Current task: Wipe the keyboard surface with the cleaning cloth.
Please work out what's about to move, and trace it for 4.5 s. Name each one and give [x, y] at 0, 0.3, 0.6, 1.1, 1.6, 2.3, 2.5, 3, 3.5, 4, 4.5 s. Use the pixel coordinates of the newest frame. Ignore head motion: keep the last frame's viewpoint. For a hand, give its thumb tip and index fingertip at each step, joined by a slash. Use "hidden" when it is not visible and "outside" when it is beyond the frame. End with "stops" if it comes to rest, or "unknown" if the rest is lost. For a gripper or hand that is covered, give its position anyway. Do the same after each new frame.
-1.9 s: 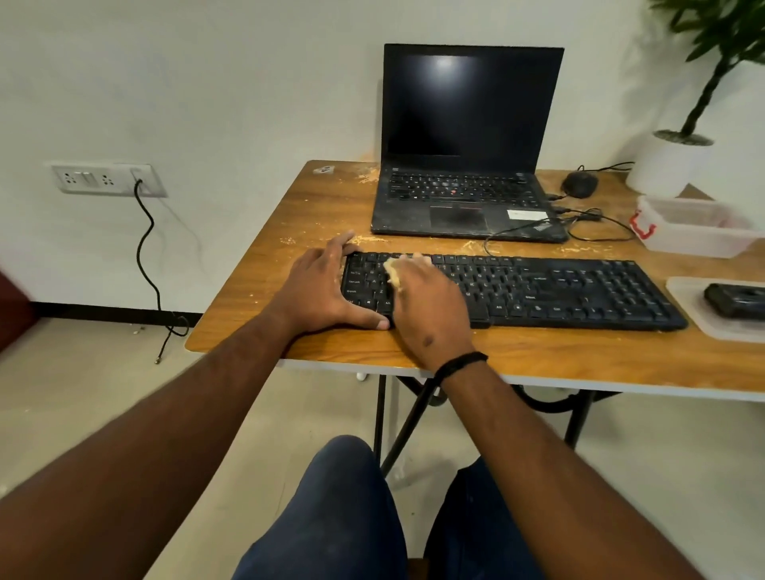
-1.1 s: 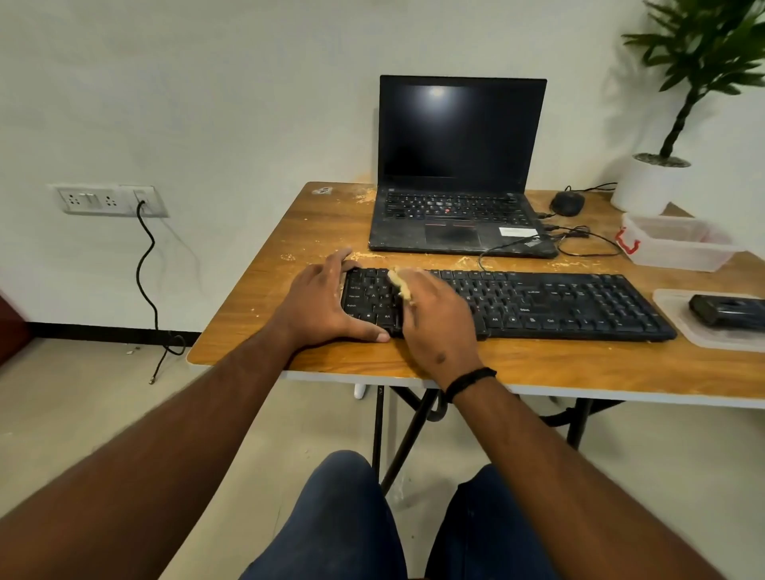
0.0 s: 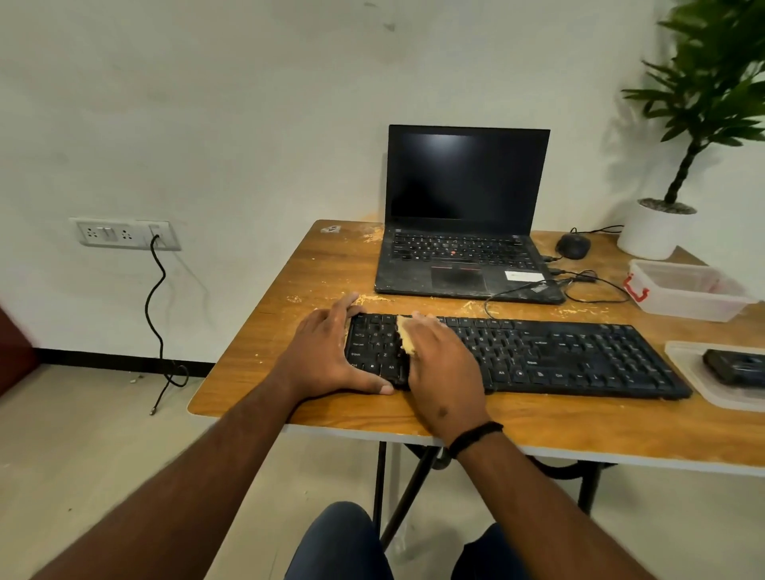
small yellow cleaning cloth: [408, 332] [398, 337] [384, 343] [386, 322] [386, 330] [389, 348] [402, 336] [404, 326] [402, 329] [418, 358] [421, 385]
right hand: [414, 351]/[403, 323] [412, 346]/[397, 327] [385, 354]/[382, 345] [396, 326]/[388, 331] [399, 329]/[389, 335] [394, 355]/[386, 345] [421, 334]/[397, 331] [418, 329]/[405, 325] [408, 340]/[400, 329] [401, 381]/[398, 357] [411, 412]/[399, 379]

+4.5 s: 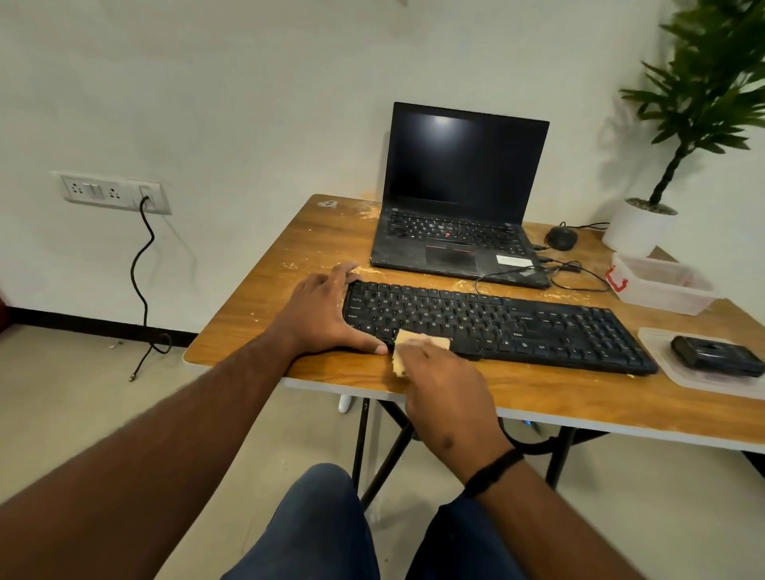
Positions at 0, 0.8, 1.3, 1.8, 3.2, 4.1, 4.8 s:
small yellow cleaning cloth: [414, 347] [403, 336] [434, 299] [427, 280] [413, 295] [408, 325] [431, 295]
left hand: [385, 350]/[359, 262] [392, 350]/[365, 265] [432, 363]/[401, 276] [430, 362]/[400, 276] [430, 361]/[395, 270] stops
right hand: [403, 371]/[393, 341] [411, 342]/[396, 318] [447, 309]/[435, 308] [435, 289]/[425, 288] [421, 303]/[413, 298] [417, 337]/[407, 334] [445, 304]/[432, 302]

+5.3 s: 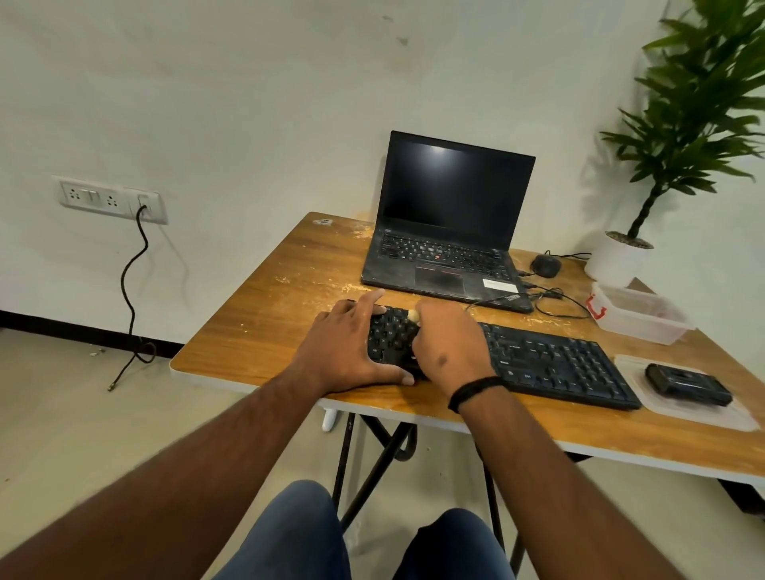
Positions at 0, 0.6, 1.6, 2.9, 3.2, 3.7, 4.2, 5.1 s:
small yellow cleaning cloth: [414, 316] [411, 323] [430, 303] [421, 329] [387, 345] [389, 344] [404, 359] [434, 327]
left hand: [414, 378]/[384, 289] [412, 376]/[383, 289] [414, 378]/[383, 288] [413, 377]/[385, 290] [397, 368]/[382, 290] [397, 367]/[381, 290] [409, 373]/[382, 290] [413, 376]/[382, 290]
right hand: [422, 327]/[417, 323] [416, 335]/[416, 328] [446, 309]/[432, 305] [426, 332]/[422, 329] [390, 357]/[385, 350] [395, 353]/[387, 351] [408, 363]/[408, 355] [447, 325]/[432, 319]

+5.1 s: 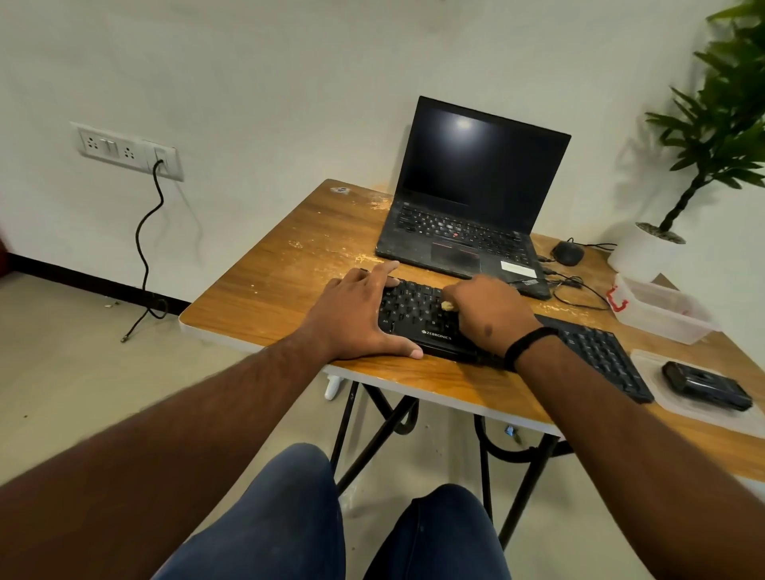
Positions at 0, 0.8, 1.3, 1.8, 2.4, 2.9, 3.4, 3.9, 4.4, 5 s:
small yellow cleaning cloth: [448, 304] [461, 303] [436, 292] [413, 305] [492, 328] [483, 334] [474, 318] [473, 338] [488, 344] [493, 334]
left hand: [422, 351]/[397, 261] [422, 352]/[397, 262] [422, 350]/[399, 262] [417, 347]/[397, 261] [436, 352]/[407, 263] [487, 360]/[465, 273] [494, 364]/[464, 274] stops
right hand: [462, 303]/[446, 296] [470, 307]/[462, 303] [439, 304]/[439, 300] [420, 317]/[420, 311] [489, 343]/[502, 307] [495, 347]/[479, 314] [478, 322]/[471, 312] [479, 348]/[477, 339] [498, 356]/[487, 343] [506, 339]/[492, 327]

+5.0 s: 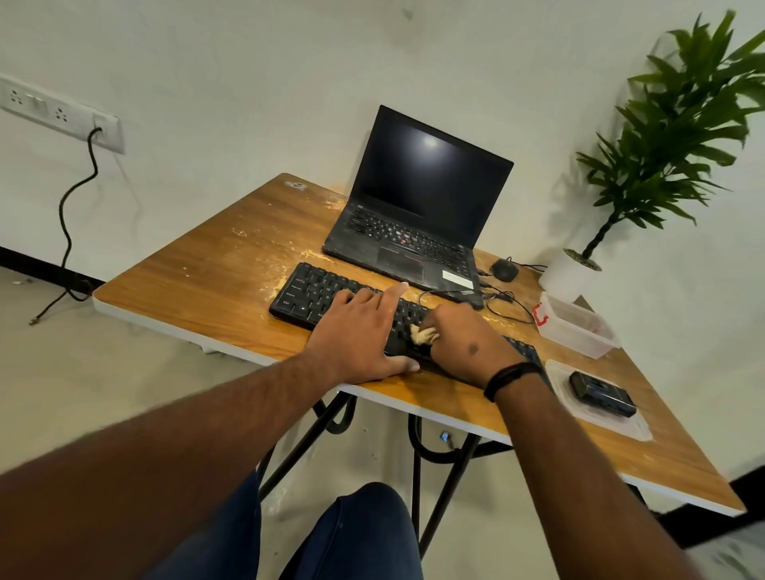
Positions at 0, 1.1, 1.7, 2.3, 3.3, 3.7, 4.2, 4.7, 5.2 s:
small yellow cleaning cloth: [422, 335] [413, 338] [417, 350] [426, 321] [412, 340] [428, 341] [440, 316] [437, 325] [400, 359]
right hand: [433, 340]/[422, 328] [411, 355]/[410, 333] [424, 360]/[416, 357] [435, 333]/[425, 319] [413, 349]/[411, 340] [423, 356]/[427, 347] [442, 319]/[441, 316] [442, 338]/[437, 332] [417, 375]/[394, 363]

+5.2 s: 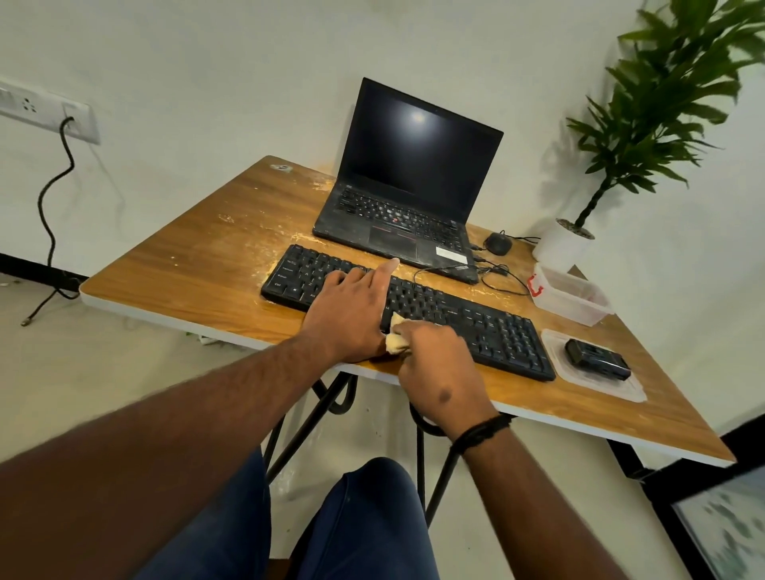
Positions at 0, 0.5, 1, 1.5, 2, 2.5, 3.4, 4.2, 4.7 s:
small yellow cleaning cloth: [397, 336] [424, 307] [405, 327] [372, 328] [495, 326] [505, 331] [488, 302] [471, 305] [483, 334]
left hand: [404, 333]/[393, 253] [417, 338]/[393, 254] [407, 336]/[394, 255] [394, 328]/[391, 256] [418, 336]/[394, 264] [480, 355]/[478, 323] [479, 351]/[470, 319] stops
right hand: [415, 351]/[392, 340] [430, 319]/[425, 307] [412, 339]/[410, 329] [385, 342]/[375, 331] [498, 354]/[499, 316] [508, 350]/[506, 318] [499, 316]/[484, 304] [480, 315]/[476, 327] [491, 350]/[474, 343]

